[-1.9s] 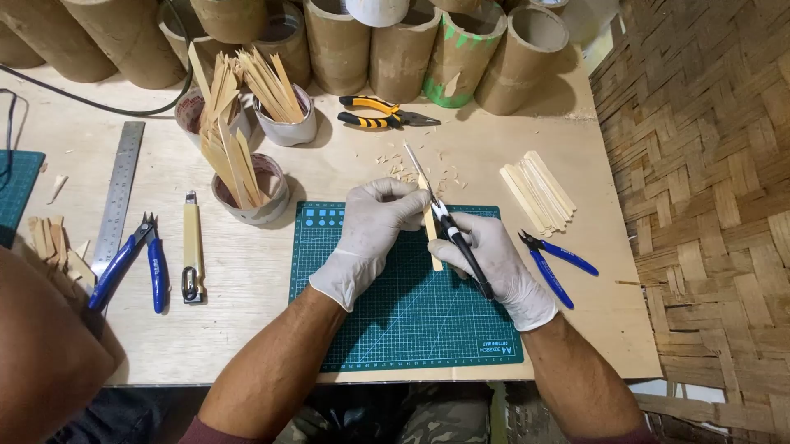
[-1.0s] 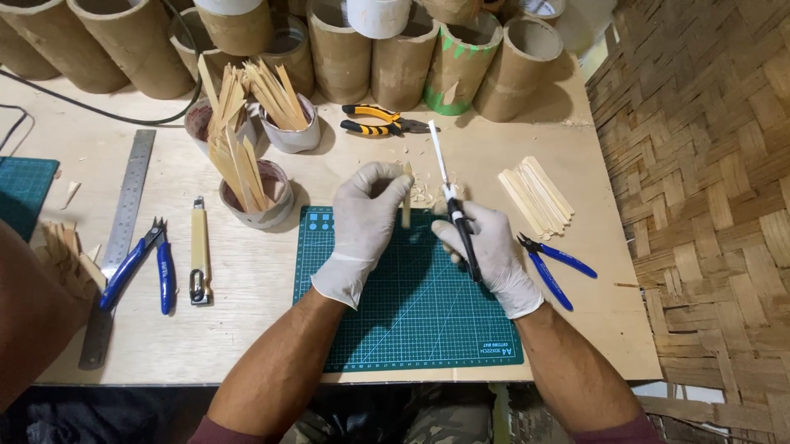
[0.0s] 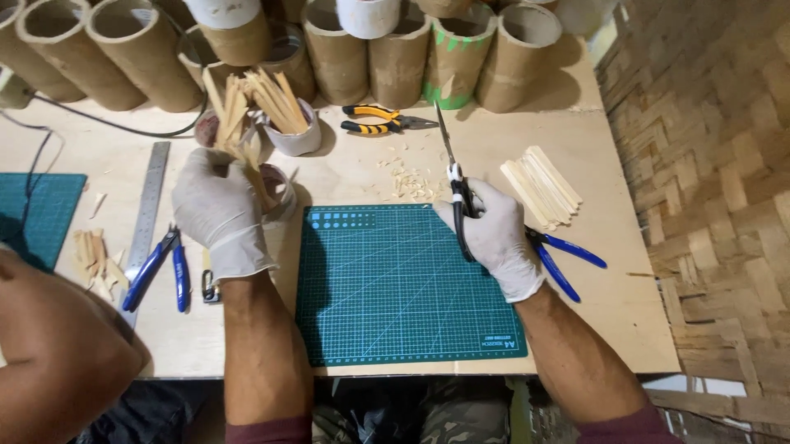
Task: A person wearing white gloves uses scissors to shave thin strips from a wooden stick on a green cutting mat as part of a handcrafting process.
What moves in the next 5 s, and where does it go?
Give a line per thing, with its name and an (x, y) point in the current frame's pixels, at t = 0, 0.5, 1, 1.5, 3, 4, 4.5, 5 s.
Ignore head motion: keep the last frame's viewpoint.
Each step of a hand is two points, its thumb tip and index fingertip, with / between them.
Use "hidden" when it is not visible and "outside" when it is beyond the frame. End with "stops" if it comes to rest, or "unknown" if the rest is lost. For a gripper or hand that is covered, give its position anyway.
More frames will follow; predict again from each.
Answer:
black and white scissors: (456, 176) (553, 155) (550, 162) (553, 162) (543, 157) (522, 152) (449, 186) (432, 202)
flat wooden stick: hidden hidden hidden hidden hidden (489, 174) (427, 212) (413, 206)
left hand: (236, 164)/(232, 160) (411, 187)/(409, 186) (432, 204)/(427, 200) (435, 202)/(433, 192) (433, 202)/(434, 192) (439, 204)/(441, 191) (426, 188)/(427, 179) (413, 179)/(412, 171)
right hand: (434, 206)/(449, 189) (546, 175)/(559, 161) (544, 186)/(557, 169) (546, 186)/(562, 169) (538, 181)/(549, 168) (497, 192)/(504, 172) (425, 220)/(438, 209) (420, 241)/(424, 229)

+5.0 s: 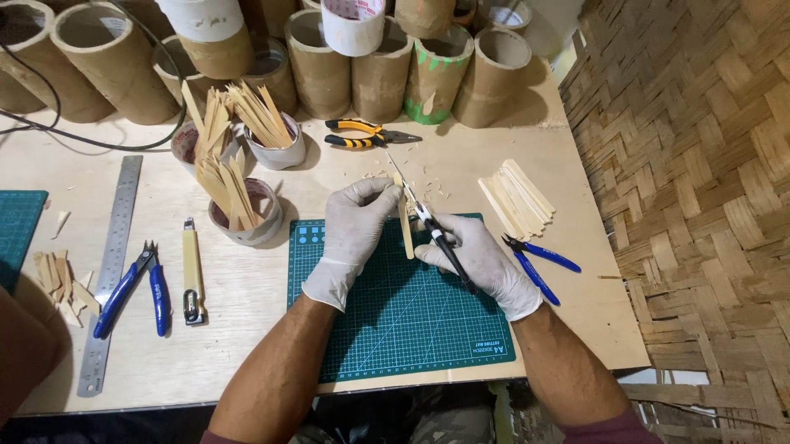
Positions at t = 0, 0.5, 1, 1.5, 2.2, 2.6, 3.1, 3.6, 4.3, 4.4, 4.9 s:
flat wooden stick: (404, 218) (405, 221) (412, 226) (411, 230) (419, 244) (417, 246) (413, 252) (394, 220) (411, 225) stops
left hand: (403, 192)/(401, 184) (410, 196)/(405, 189) (415, 200)/(413, 191) (415, 200)/(415, 201) (418, 215)/(419, 215) (419, 217)/(417, 218) (419, 218)/(414, 219) (398, 194)/(399, 195) (413, 197)/(404, 195) stops
right hand: (413, 252)/(416, 240) (413, 258)/(411, 244) (424, 254)/(423, 231) (425, 263)/(421, 239) (424, 262)/(424, 255) (422, 262)/(430, 265) (414, 263)/(425, 271) (421, 251)/(425, 240) (423, 257)/(420, 239) stops

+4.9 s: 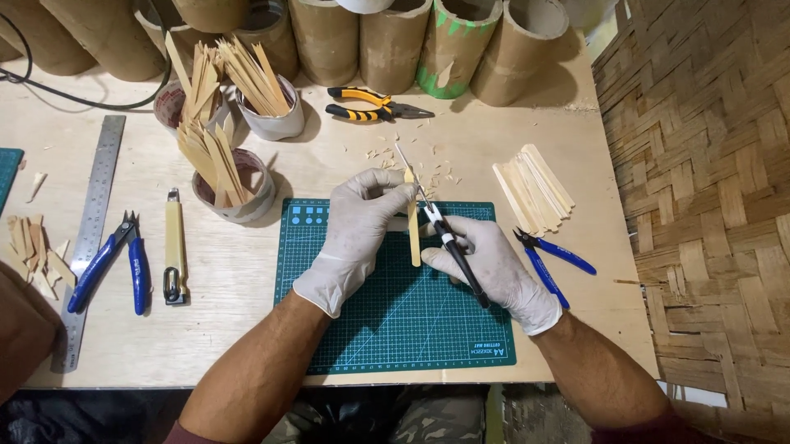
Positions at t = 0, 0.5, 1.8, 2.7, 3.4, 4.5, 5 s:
black and white scissors: (434, 215) (434, 215) (437, 221) (451, 207) (456, 192) (561, 147) (544, 156)
flat wooden stick: (412, 218) (413, 219) (423, 236) (411, 209) hidden hidden hidden
tape-roll cup of cut sticks: (235, 189) (235, 189) (235, 189) (235, 189) hidden (254, 160) (241, 190)
left hand: (422, 186)/(414, 184) (420, 188)/(413, 187) (428, 202)/(423, 212) (411, 187)/(408, 185) (246, 119)/(246, 103) (274, 152)/(144, 103) (221, 148)/(174, 131)
right hand: (418, 255)/(419, 234) (421, 256)/(421, 238) (428, 260)/(430, 256) (429, 233)/(435, 226) (440, 235)/(457, 202) (556, 169)/(563, 163) (542, 184)/(550, 166)

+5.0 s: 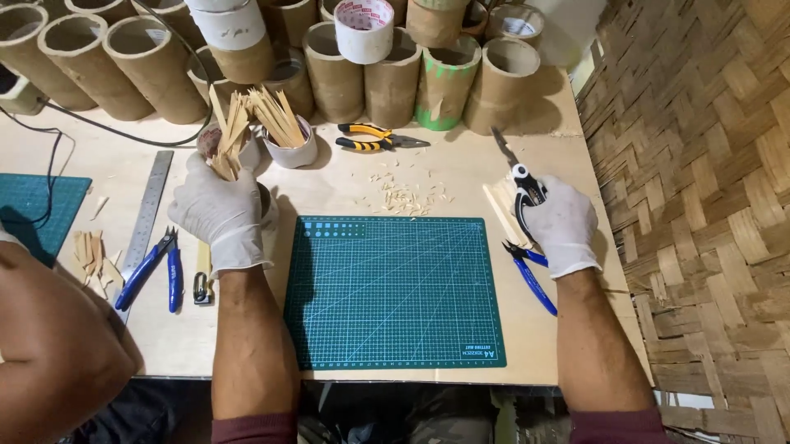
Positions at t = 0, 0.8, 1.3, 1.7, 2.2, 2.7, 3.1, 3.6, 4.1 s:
tape-roll cup of cut sticks: (259, 210) (242, 215) stops
left hand: (244, 175)/(208, 162) (406, 213)/(414, 183) (426, 224)/(433, 203) (426, 226)/(435, 210) (339, 166)/(337, 144) (243, 114)/(242, 105) (233, 113)/(236, 115) (188, 87)/(195, 84) (133, 56)/(131, 57)

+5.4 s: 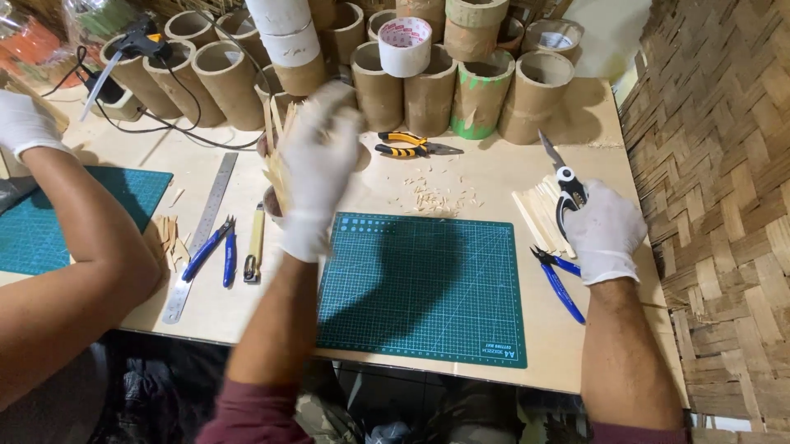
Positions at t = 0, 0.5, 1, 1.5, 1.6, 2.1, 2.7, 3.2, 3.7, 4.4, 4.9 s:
black and white scissors: (567, 179) (532, 171) (493, 189) (472, 208) (469, 212) (467, 214) stops
flat wooden stick: hidden (503, 208) (474, 228) (451, 217) (448, 216) (447, 218) (447, 217) (448, 217) (455, 232) (454, 235) (452, 239)
left hand: (346, 113)/(346, 89) (480, 219)/(484, 199) (470, 199)/(480, 203) (460, 195)/(458, 185) (460, 193)/(457, 183) (458, 195)/(454, 191) (459, 193)/(454, 194) (452, 188)/(454, 194) (455, 204)/(456, 211) (454, 204)/(455, 211) (450, 208)/(451, 214)
right hand: (570, 206)/(580, 196) (501, 208)/(512, 195) (468, 225)/(476, 209) (457, 241)/(460, 230) (456, 244)/(459, 234) (455, 245)/(458, 227) (451, 241)/(456, 220) (452, 243)/(459, 220) (455, 249)/(460, 242) (457, 247)/(461, 241) (450, 246)/(457, 242)

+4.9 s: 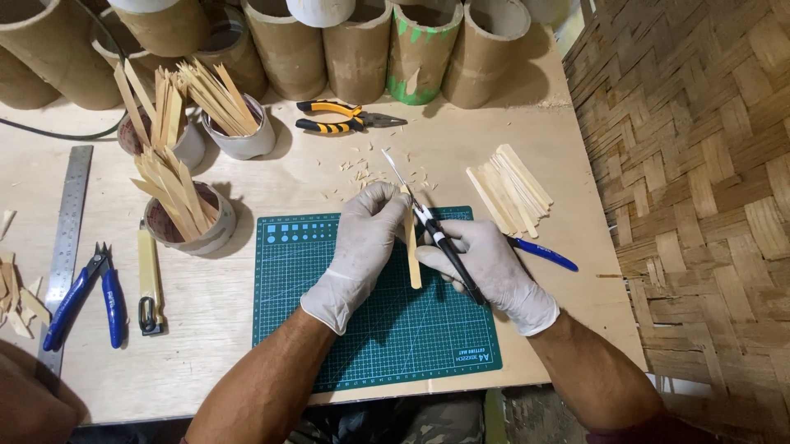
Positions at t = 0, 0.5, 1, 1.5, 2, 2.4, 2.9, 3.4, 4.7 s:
flat wooden stick: (411, 239) (393, 203) (403, 217) (405, 220) (406, 222) (407, 225) (417, 233) (419, 234) (409, 230)
left hand: (404, 201)/(406, 208) (387, 169)/(400, 181) (418, 184)/(412, 184) (417, 187)/(412, 186) (416, 191)/(412, 193) (417, 192)/(414, 196) (419, 199)/(416, 201) (420, 202)/(417, 204) (412, 196)/(409, 196)
right hand: (414, 256)/(420, 247) (417, 246)/(422, 223) (415, 251)/(414, 227) (414, 250)/(412, 223) (415, 251)/(417, 232) (410, 252)/(415, 237) (419, 252)/(423, 243) (420, 255)/(422, 242) (411, 248)/(415, 243)

